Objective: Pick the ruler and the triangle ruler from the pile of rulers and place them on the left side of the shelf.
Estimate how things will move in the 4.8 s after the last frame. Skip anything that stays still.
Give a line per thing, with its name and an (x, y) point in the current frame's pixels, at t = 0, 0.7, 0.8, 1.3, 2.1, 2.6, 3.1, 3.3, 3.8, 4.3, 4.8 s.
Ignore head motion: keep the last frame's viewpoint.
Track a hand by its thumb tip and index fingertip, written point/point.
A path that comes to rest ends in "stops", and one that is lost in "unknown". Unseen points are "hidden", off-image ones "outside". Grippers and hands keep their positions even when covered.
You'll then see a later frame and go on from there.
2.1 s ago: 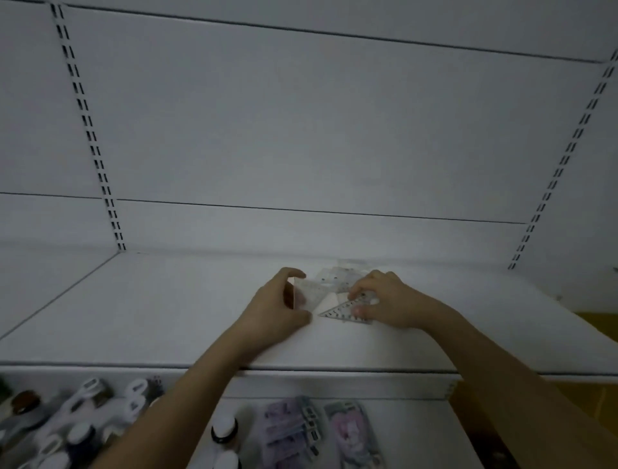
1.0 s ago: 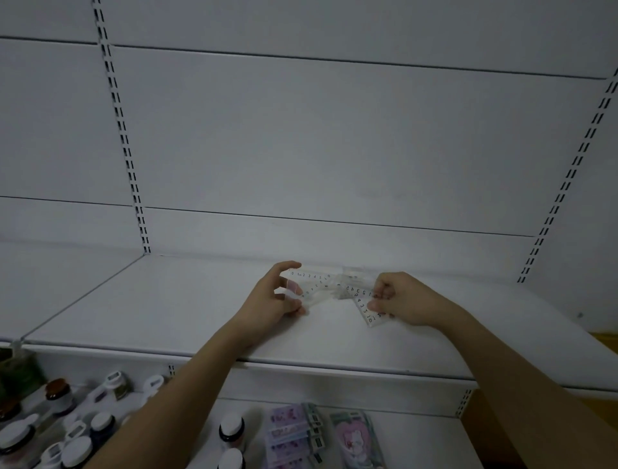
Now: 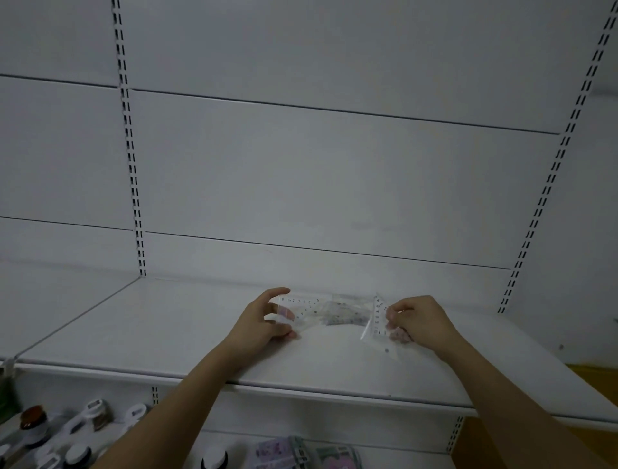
clear triangle ruler with black numbers: (298, 309) (233, 301) (198, 299) outside outside outside outside outside hidden hidden hidden
clear triangle ruler with black numbers: (378, 324) (315, 287) (286, 279) (40, 282) outside (10, 245) outside outside outside outside hidden
left hand: (292, 329)/(292, 293) (233, 312)/(223, 269) (199, 308)/(188, 266) outside outside outside outside outside outside outside (95, 354)/(126, 352)
right hand: (395, 318)/(391, 323) (312, 301)/(309, 301) (284, 276)/(277, 296) outside/(46, 273) outside outside/(11, 238) outside outside outside outside (97, 371)/(109, 400)

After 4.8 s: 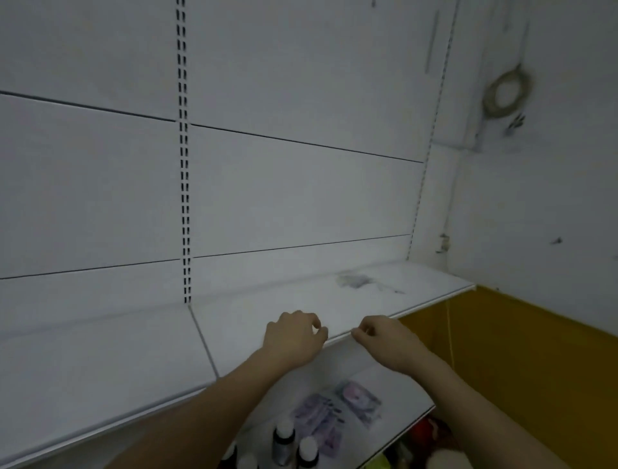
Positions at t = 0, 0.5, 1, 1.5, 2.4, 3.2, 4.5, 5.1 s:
long clear triangle ruler: hidden hidden (345, 279) (337, 277) (334, 276) (326, 275) outside outside
long clear triangle ruler with dot: hidden hidden hidden (349, 277) (355, 281) (353, 262) outside outside
left hand: (327, 326)/(320, 327) (346, 290)/(340, 285) (350, 285)/(338, 272) (341, 285)/(329, 275) (324, 275)/(330, 267) (328, 280)/(314, 266) outside unknown
right hand: (350, 327)/(360, 340) (374, 293)/(377, 301) (368, 270)/(368, 274) (353, 268)/(348, 268) (358, 286)/(354, 276) (356, 267)/(352, 253) outside outside

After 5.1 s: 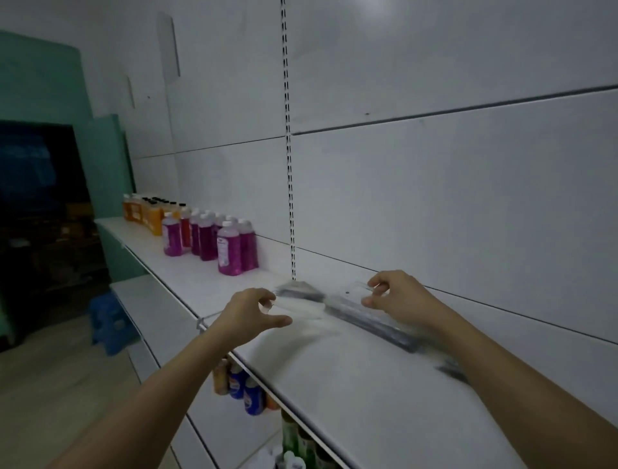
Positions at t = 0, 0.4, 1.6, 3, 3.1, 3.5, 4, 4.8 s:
long clear triangle ruler: (292, 309) (286, 277) (280, 278) hidden hidden hidden hidden hidden
long clear triangle ruler with dot: (357, 294) (326, 275) (297, 286) hidden hidden hidden hidden hidden
left hand: (291, 318)/(275, 298) (284, 281)/(280, 266) (273, 276)/(286, 260) unknown
right hand: (360, 300)/(367, 286) (325, 276)/(337, 267) (292, 285)/(308, 275) unknown

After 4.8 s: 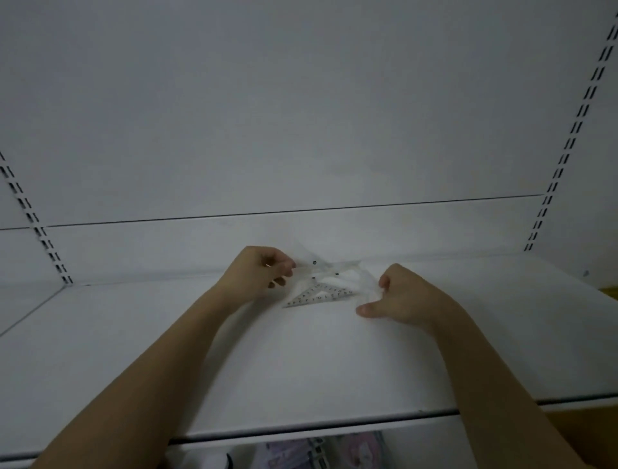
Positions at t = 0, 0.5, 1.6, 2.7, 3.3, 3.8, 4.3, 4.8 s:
small clear triangle ruler with dot: (305, 264) (301, 264) outside outside outside outside hidden hidden
small clear triangle ruler with dot: (362, 282) (363, 272) outside outside outside outside outside hidden
left hand: (287, 265)/(292, 267) (292, 271)/(299, 243) outside outside outside outside outside (40, 405)/(97, 379)
right hand: (357, 307)/(379, 288) (372, 253)/(364, 269) outside outside outside outside outside (13, 448)/outside

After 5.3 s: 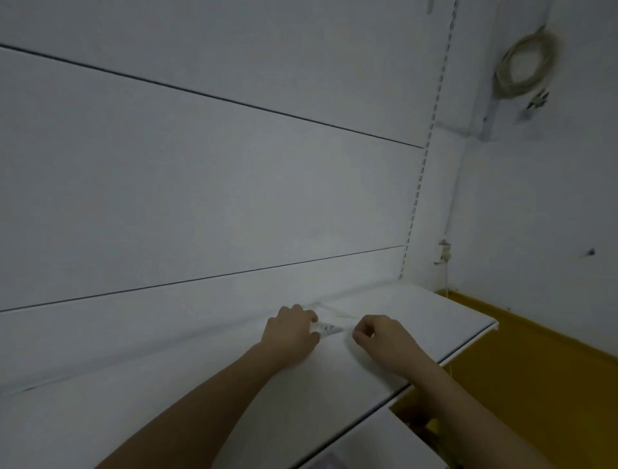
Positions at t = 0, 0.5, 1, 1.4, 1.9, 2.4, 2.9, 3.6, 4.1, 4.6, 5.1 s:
clear triangle ruler with black numbers: (327, 330) (322, 328) (314, 321) (326, 327) (319, 361) (200, 431) outside hidden outside hidden hidden
long clear triangle ruler with dot: hidden hidden (343, 320) (379, 331) (418, 409) (290, 365) outside hidden hidden hidden hidden
left hand: (320, 330)/(316, 316) (321, 337)/(311, 315) (308, 332)/(309, 313) (322, 335)/(318, 313) (317, 374)/(309, 341) (215, 455)/(160, 392) unknown
right hand: (354, 331)/(358, 340) (322, 312)/(332, 303) (334, 317)/(328, 313) (368, 333)/(356, 334) (388, 396)/(389, 399) (271, 355)/(245, 375) outside unknown

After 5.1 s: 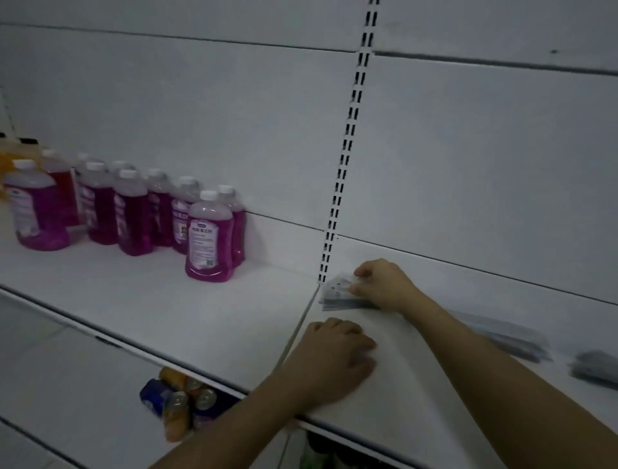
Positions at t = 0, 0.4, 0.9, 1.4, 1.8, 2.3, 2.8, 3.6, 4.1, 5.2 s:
long clear triangle ruler with dot: (342, 287) (345, 290) (400, 319) hidden hidden hidden hidden hidden hidden hidden
left hand: (374, 357)/(375, 336) (375, 346)/(373, 330) outside unknown
right hand: (350, 287)/(355, 273) (372, 287)/(374, 279) outside unknown

